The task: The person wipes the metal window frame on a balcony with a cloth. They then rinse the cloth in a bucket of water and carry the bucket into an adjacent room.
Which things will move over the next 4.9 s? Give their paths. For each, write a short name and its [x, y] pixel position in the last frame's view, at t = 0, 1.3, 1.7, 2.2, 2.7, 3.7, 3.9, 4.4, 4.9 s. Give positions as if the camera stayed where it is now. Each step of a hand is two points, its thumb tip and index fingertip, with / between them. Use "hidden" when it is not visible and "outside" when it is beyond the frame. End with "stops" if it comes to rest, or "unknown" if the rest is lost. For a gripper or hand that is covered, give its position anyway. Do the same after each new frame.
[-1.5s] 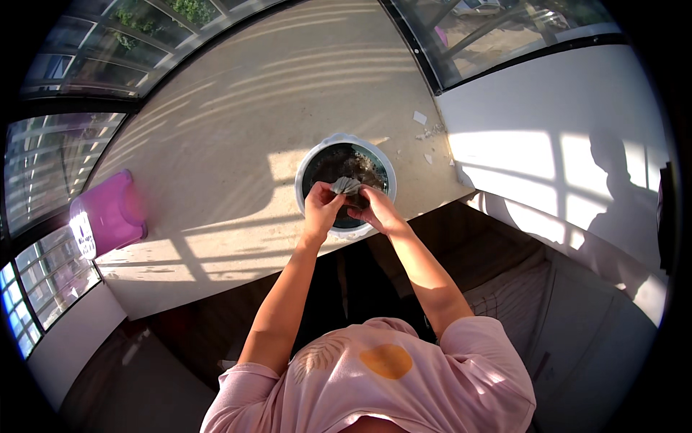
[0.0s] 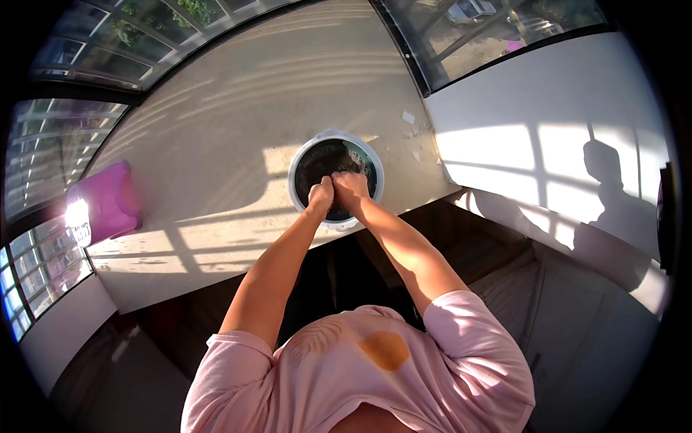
white-rimmed round bucket: [336, 179] [283, 227] [203, 332] [178, 398] [181, 412] outside outside outside outside
small gray cloth: hidden [253, 311] [200, 383] [188, 410] [192, 424] outside outside outside outside
left hand: [327, 174]/[331, 192] [242, 316]/[245, 309] [199, 383]/[196, 379] [189, 412]/[188, 412] [194, 427]/[195, 427] outside outside outside outside
right hand: [336, 183]/[338, 180] [318, 222]/[309, 210] [213, 328]/[211, 322] [172, 379]/[173, 377] [169, 396]/[172, 393] outside outside outside outside

